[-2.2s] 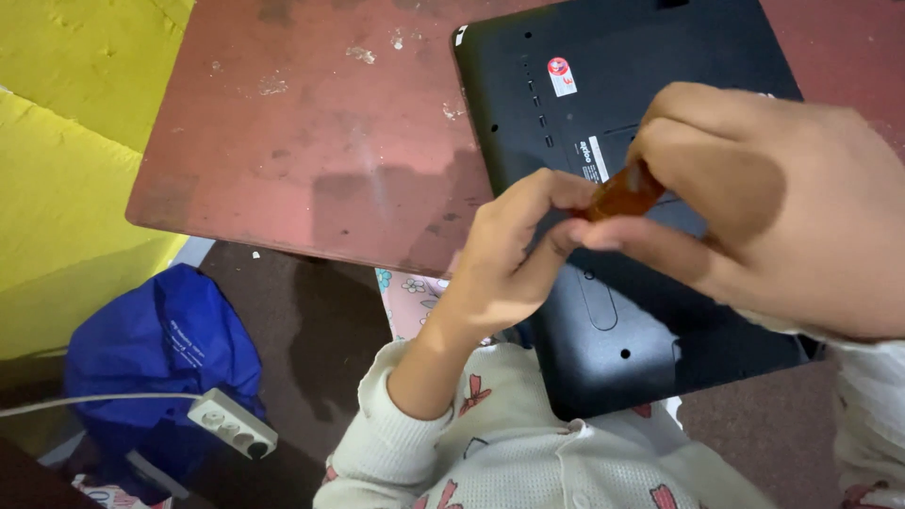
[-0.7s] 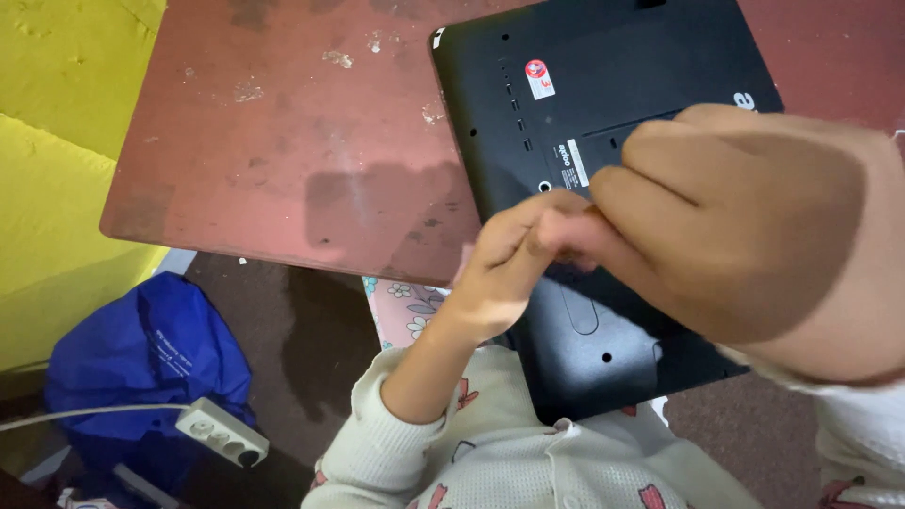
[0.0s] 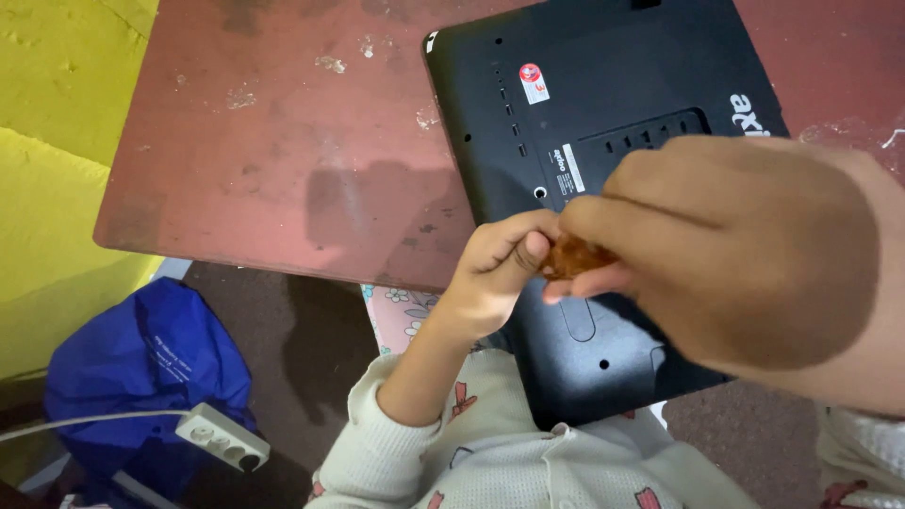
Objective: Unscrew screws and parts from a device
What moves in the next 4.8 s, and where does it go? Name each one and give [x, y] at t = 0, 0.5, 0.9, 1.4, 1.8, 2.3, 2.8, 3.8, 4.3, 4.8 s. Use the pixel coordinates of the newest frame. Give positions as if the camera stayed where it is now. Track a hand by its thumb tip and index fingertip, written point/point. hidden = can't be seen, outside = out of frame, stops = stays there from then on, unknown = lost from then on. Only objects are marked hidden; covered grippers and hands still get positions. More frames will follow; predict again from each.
orange-handled screwdriver: [568, 259] [553, 240] [557, 256] [581, 274] [570, 295] [547, 303] [534, 319] [518, 250] [547, 275] [550, 286]
left hand: [542, 238]/[572, 253] [562, 268]/[546, 234] [530, 244]/[545, 289] [639, 308]/[597, 249] [616, 314]/[560, 309] [607, 313]/[543, 303] [606, 366]/[548, 312] [561, 255]/[513, 276] [557, 273]/[546, 278] [529, 295]/[570, 283]
right hand: [577, 253]/[590, 242] [539, 275]/[582, 214] [556, 260]/[570, 221] [510, 315]/[659, 290] [554, 328]/[633, 298] [649, 311]/[544, 295] [589, 327]/[547, 289] [575, 211]/[501, 191] [496, 310]/[578, 255] [586, 239]/[494, 270]

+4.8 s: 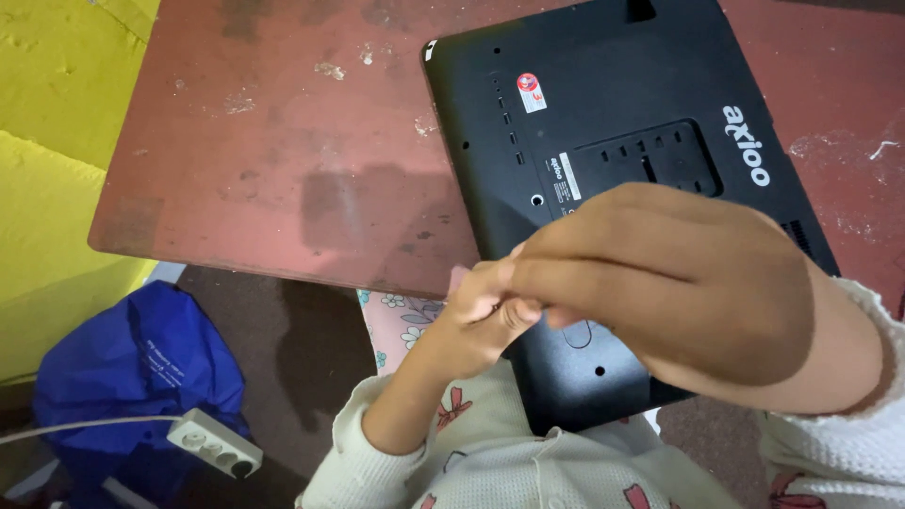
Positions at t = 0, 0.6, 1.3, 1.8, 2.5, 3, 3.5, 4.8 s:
orange-handled screwdriver: [553, 293] [558, 308] hidden hidden hidden hidden [546, 212] [525, 246]
left hand: [532, 301]/[572, 290] [541, 327]/[577, 300] [545, 318]/[545, 320] [528, 308]/[539, 315] [534, 269]/[534, 285] [564, 318]/[567, 312] [544, 230]/[521, 212] [511, 235]/[539, 263]
right hand: [590, 248]/[501, 277] [540, 344]/[540, 285] [555, 317]/[505, 321] [517, 346]/[520, 304] [547, 325]/[518, 229] [617, 280]/[516, 269] [516, 208]/[590, 161] [510, 260]/[487, 219]

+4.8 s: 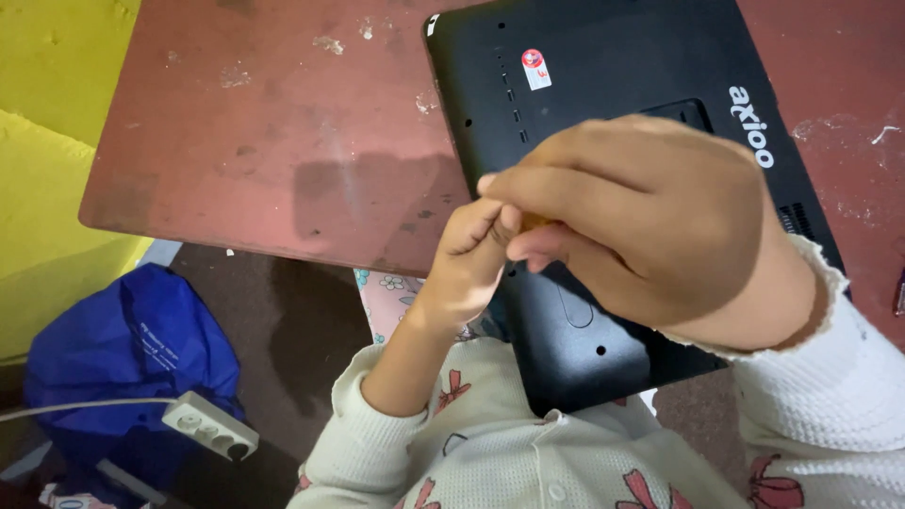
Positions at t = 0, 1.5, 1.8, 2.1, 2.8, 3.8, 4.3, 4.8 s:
orange-handled screwdriver: [532, 223] [538, 226] [533, 218] [569, 184] [535, 201] [550, 201] [540, 224] [552, 219]
left hand: [516, 213]/[543, 244] [519, 232]/[568, 210] [510, 211]/[530, 257] [557, 225]/[547, 204] [496, 201]/[533, 202] [534, 269]/[528, 182] [515, 227]/[555, 230] [522, 225]/[536, 231]
right hand: [520, 232]/[494, 193] [594, 186]/[518, 192] [515, 227]/[557, 209] [491, 200]/[640, 183] [516, 177]/[562, 155] [501, 170]/[611, 175] [651, 180]/[534, 191] [514, 238]/[621, 225]

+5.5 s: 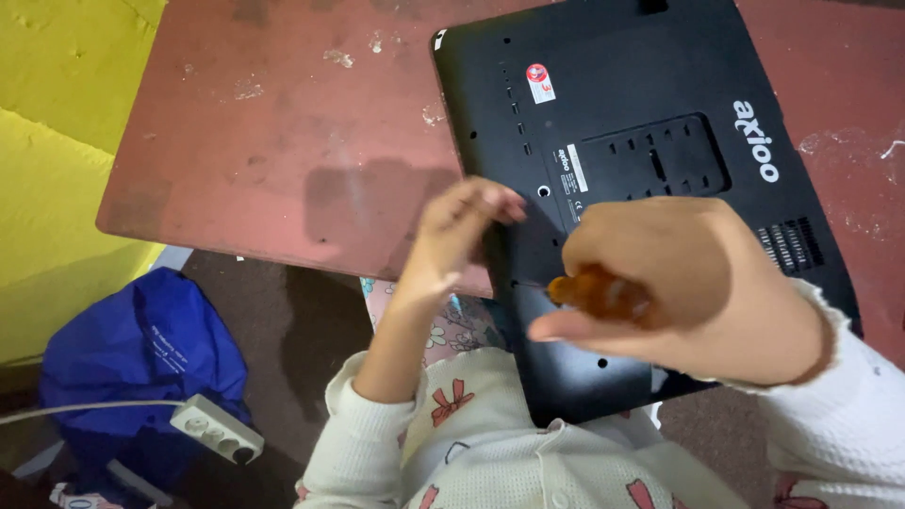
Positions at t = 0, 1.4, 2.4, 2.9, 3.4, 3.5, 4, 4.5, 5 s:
orange-handled screwdriver: [583, 291] [760, 194] [769, 93] [732, 214] [755, 305] [733, 311] [646, 243] [646, 217] [642, 266]
black Axioo all-in-one computer: [633, 187] [658, 168] [645, 138] [656, 150] stops
left hand: [498, 192]/[516, 204] [502, 66]/[490, 32] [460, 124]/[450, 82] [471, 206]/[447, 159] [478, 213]/[453, 163] [477, 210]/[453, 162] [404, 200]/[391, 160] [571, 249]/[579, 251] [550, 258]/[569, 262]
right hand: [532, 337]/[591, 305] [815, 235]/[828, 230] [830, 102]/[829, 108] [844, 205]/[810, 149] [808, 242]/[770, 245] [761, 273]/[714, 261] [647, 304]/[667, 217] [642, 226]/[632, 118] [575, 251]/[559, 267]

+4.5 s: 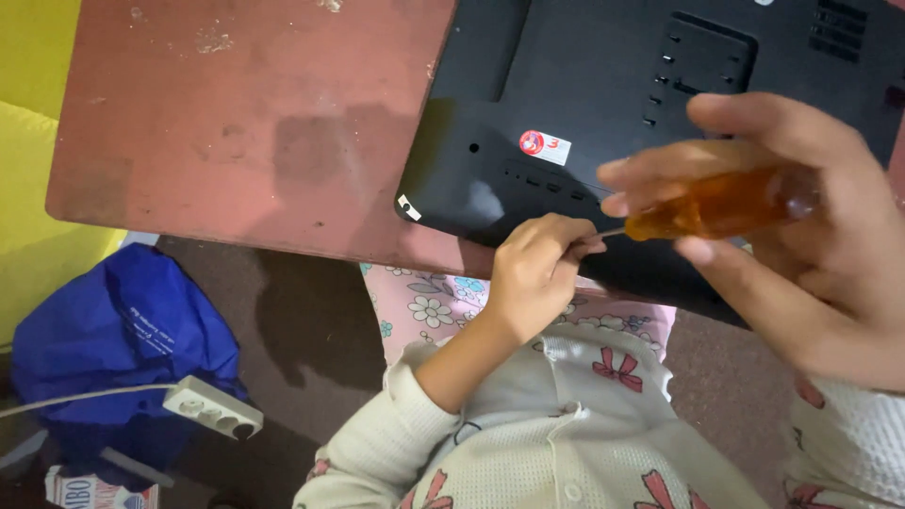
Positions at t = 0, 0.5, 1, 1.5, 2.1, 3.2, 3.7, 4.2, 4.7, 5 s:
orange-handled screwdriver: [679, 216] [665, 266] [714, 240] [705, 229] [668, 199] [651, 188] [502, 176] [410, 194] [455, 188] [446, 184]
left hand: [580, 239]/[590, 242] [558, 248]/[578, 253] [570, 250]/[578, 242] [573, 250]/[579, 243] [570, 247]/[579, 240] [348, 250]/[340, 234] [340, 250]/[335, 237] [391, 224]/[353, 172] [407, 173]/[476, 161] [415, 146]/[462, 160]
right hand: [692, 244]/[694, 112] [596, 255]/[574, 271] [591, 247]/[591, 238] [573, 254]/[603, 234] [566, 243]/[589, 224] [535, 214]/[518, 231] [445, 201]/[436, 217] [405, 222]/[420, 225] [475, 229]/[472, 231] [527, 181]/[432, 124]

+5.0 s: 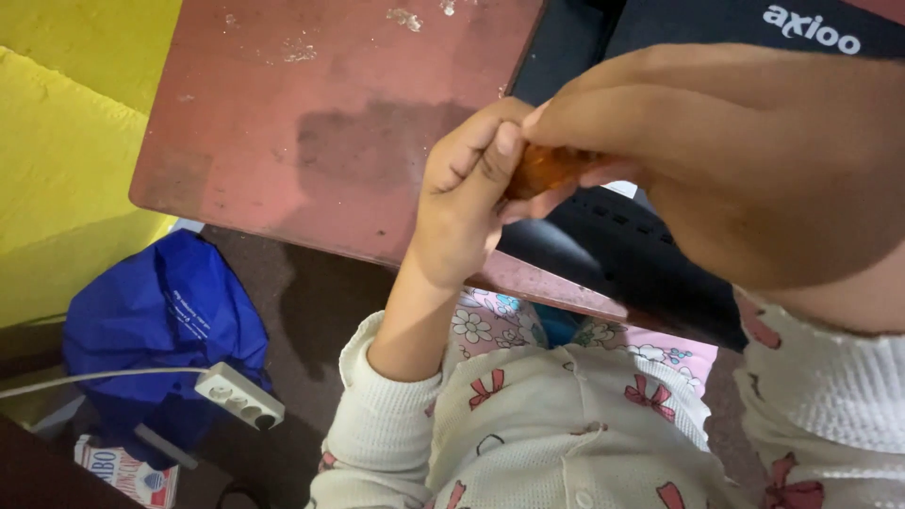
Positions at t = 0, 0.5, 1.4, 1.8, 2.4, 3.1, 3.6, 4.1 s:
orange-handled screwdriver: [537, 170] [455, 165] [486, 129] [508, 116] [537, 148] [658, 72] [616, 73] [595, 78]
left hand: [510, 132]/[548, 150] [463, 200]/[445, 113] [541, 134]/[481, 73] [474, 165]/[503, 142] [486, 193]/[493, 177] [519, 163]/[575, 140] [536, 151]/[550, 147] [524, 166]/[554, 152]
right hand: [622, 171]/[541, 110] [457, 132]/[429, 138] [494, 83]/[479, 96] [444, 139]/[576, 115] [482, 123]/[590, 136] [656, 71]/outside [626, 95]/[620, 0] [549, 79]/[626, 38]

